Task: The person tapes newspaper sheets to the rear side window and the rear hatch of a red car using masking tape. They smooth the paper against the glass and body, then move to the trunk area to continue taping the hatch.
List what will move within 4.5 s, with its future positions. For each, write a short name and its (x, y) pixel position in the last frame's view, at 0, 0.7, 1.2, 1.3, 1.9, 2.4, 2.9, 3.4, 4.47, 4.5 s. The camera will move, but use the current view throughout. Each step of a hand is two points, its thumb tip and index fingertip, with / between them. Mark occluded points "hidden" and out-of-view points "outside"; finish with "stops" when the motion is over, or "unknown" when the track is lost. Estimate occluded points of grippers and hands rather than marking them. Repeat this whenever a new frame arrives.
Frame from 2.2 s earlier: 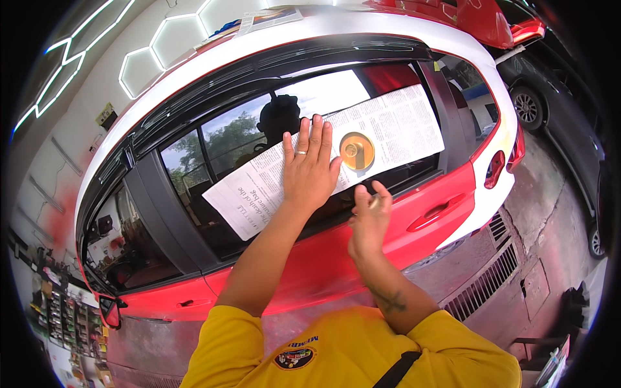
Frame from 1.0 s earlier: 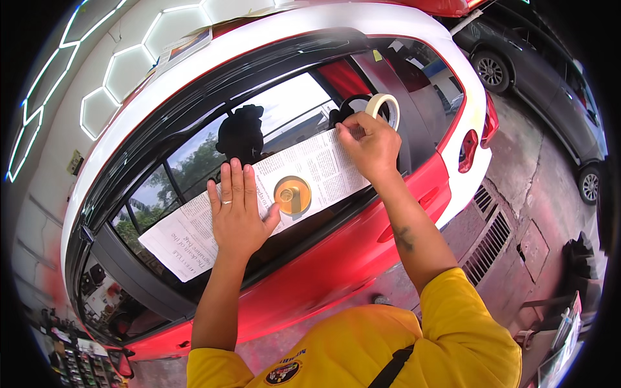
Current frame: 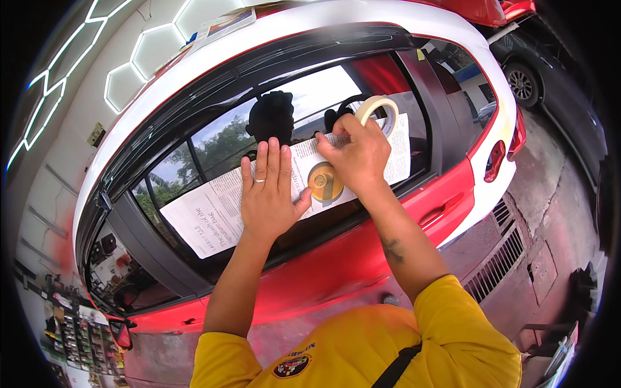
newspaper sheet: (296, 181) (292, 184) (287, 189) (288, 189) (272, 192) (281, 188) (293, 189) (279, 189) (284, 188) (286, 186)
masking tape roll: (376, 117) (398, 127) (354, 131) (355, 130) (358, 128) (359, 127) (358, 128) (359, 127) (337, 127) (333, 126)
left hand: (304, 191)/(283, 147) (303, 187)/(282, 147) (280, 151)/(238, 116) (273, 154)/(229, 118) (206, 183)/(143, 163) (153, 207)/(98, 216) (284, 149)/(218, 117) (218, 176)/(149, 161) (303, 178)/(275, 146) (303, 178)/(274, 146)
right hand: (322, 137)/(339, 134) (355, 135)/(365, 133) (298, 150)/(314, 143) (298, 150)/(315, 143) (303, 147)/(320, 142) (303, 147)/(321, 140) (302, 148)/(319, 140) (304, 146)/(322, 141) (294, 146)/(307, 147) (288, 146)/(301, 147)

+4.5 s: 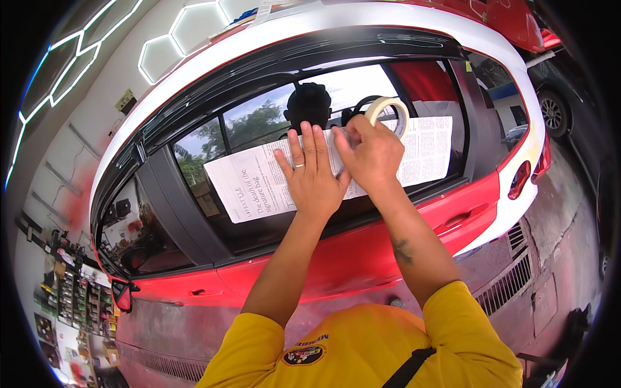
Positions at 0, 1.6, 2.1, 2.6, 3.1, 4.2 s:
newspaper sheet: (332, 167) (333, 166) (315, 181) (287, 249) (353, 282) (391, 343)
masking tape roll: (386, 118) (408, 163) (363, 198) (339, 235) (427, 241) (511, 270)
left hand: (348, 163)/(326, 128) (288, 182)/(244, 175) (275, 202)/(276, 200) (273, 255)/(269, 212) (274, 260)/(279, 266) (417, 288)/(407, 278)
right hand: (341, 129)/(354, 133) (349, 188)/(359, 150) (309, 241)/(311, 203) (295, 253)/(295, 248) (390, 253)/(396, 256) (442, 300)/(449, 293)

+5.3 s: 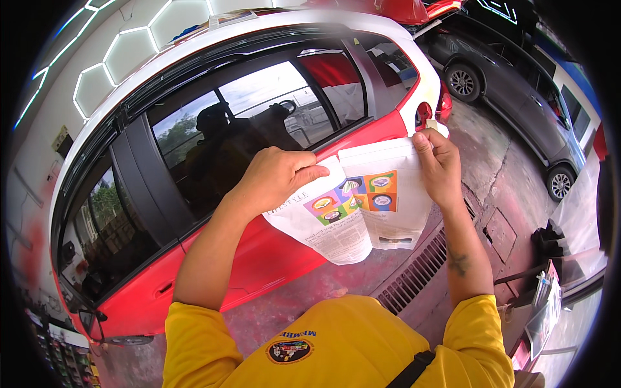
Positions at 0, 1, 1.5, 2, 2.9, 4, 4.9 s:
newspaper sheet: (354, 202) (340, 198) (333, 196) (342, 184) (354, 191) (377, 204) (396, 217)
torn newspaper half: hidden hidden hidden hidden hidden (298, 215) (314, 223)
left hand: (325, 174)/(301, 177) (278, 164)/(284, 167) (256, 162)/(262, 168) (251, 185)/(275, 168) (263, 170)/(270, 167) (276, 198)/(279, 190) (288, 191)/(293, 194)
right hand: (414, 134)/(410, 149) (401, 155)/(398, 163) (408, 148)/(400, 159) (420, 143)/(406, 152) (409, 163)/(397, 159) (407, 157)/(402, 157) (422, 175)/(420, 175)

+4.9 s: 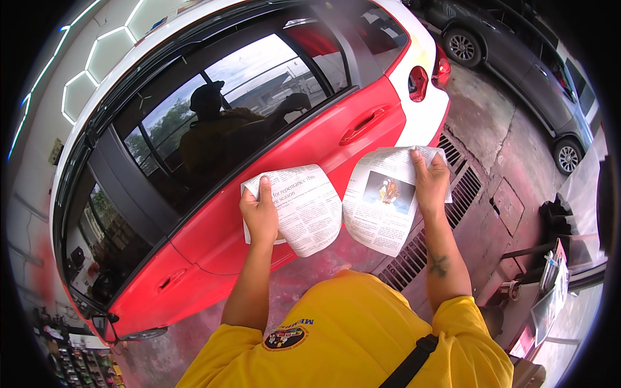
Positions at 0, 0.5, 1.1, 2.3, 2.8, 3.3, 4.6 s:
newspaper sheet: (386, 199) (425, 168) (414, 141) (223, 109) (234, 115) (223, 118) (236, 105)
masking tape roll: hidden hidden hidden (279, 41) (314, 22) (227, 62) (315, 31)
torn newspaper half: (296, 209) (194, 179) (119, 27) (148, 16) stops
left hand: (264, 178)/(271, 180) (146, 193)/(143, 191) (132, 32)/(129, 32) (182, 122)/(183, 98) (249, 112)/(234, 86) (260, 109)/(247, 87) (165, 141)/(161, 134)
right hand: (414, 151)/(412, 150) (459, 137)/(459, 137) (416, 144)/(422, 128) (266, 78)/(271, 69) (312, 27)/(317, 16) (222, 84)/(218, 80) (306, 60)/(305, 53)

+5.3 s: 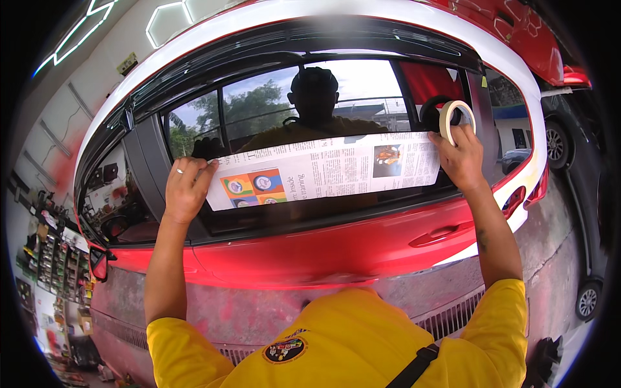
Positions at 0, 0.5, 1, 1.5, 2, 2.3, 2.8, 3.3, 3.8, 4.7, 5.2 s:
newspaper sheet: (325, 170) (320, 169) (323, 170) (326, 166) (325, 167) (325, 168) (323, 165) (337, 164) (321, 169) (318, 167) (305, 169)
masking tape roll: (457, 122) (461, 130) (456, 155) (460, 161) (460, 171) (459, 177) (381, 168) (464, 165) (400, 150) (418, 159) (305, 120)
left hand: (209, 172)/(213, 163) (208, 175)/(214, 161) (324, 161)/(297, 133) (320, 166)/(320, 138) (321, 165)/(323, 142) (322, 168)/(334, 137) (327, 165)/(337, 136) (322, 167)/(332, 136) (331, 174)/(334, 139) (350, 166)/(342, 133) (316, 165)/(294, 141)
right hand: (440, 142)/(433, 134) (438, 147)/(433, 135) (402, 162)/(431, 138) (404, 161)/(434, 137) (406, 161)/(444, 144) (408, 160)/(453, 149) (318, 171)/(346, 137) (413, 153)/(444, 131) (347, 165)/(372, 130) (395, 191)/(387, 166) (312, 159)/(306, 137)

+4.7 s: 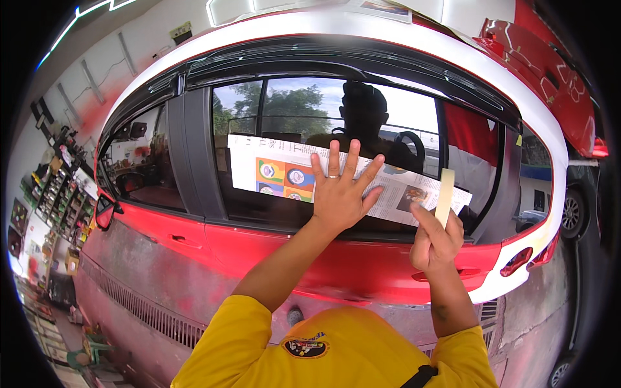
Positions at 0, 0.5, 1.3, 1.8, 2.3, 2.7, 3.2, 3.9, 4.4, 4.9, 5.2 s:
newspaper sheet: (349, 181) (339, 180) (353, 180) (351, 181) (352, 180) (348, 183) (350, 184) (350, 183) (338, 182) stops
masking tape roll: (444, 199) (352, 135) (361, 134) (364, 132) (367, 131) (366, 132) (369, 131) (371, 132) (368, 157) (376, 160) (392, 164)
left hand: (379, 189)/(380, 156) (349, 179)/(336, 152) (361, 171)/(348, 150) (362, 168)/(349, 155) (350, 156)/(354, 149) (354, 155)/(350, 151) (351, 155)/(351, 152) (353, 167)/(354, 153) (207, 140)/(209, 143) (249, 140)/(234, 138) (240, 140)/(238, 139)
right hand: (416, 223)/(416, 198) (349, 173)/(349, 152) (354, 165)/(350, 130) (356, 164)/(352, 128) (350, 165)/(355, 127) (351, 166)/(354, 129) (350, 166)/(355, 127) (354, 164)/(361, 128) (352, 175)/(379, 166) (369, 171)/(390, 159) (393, 170)/(404, 157)

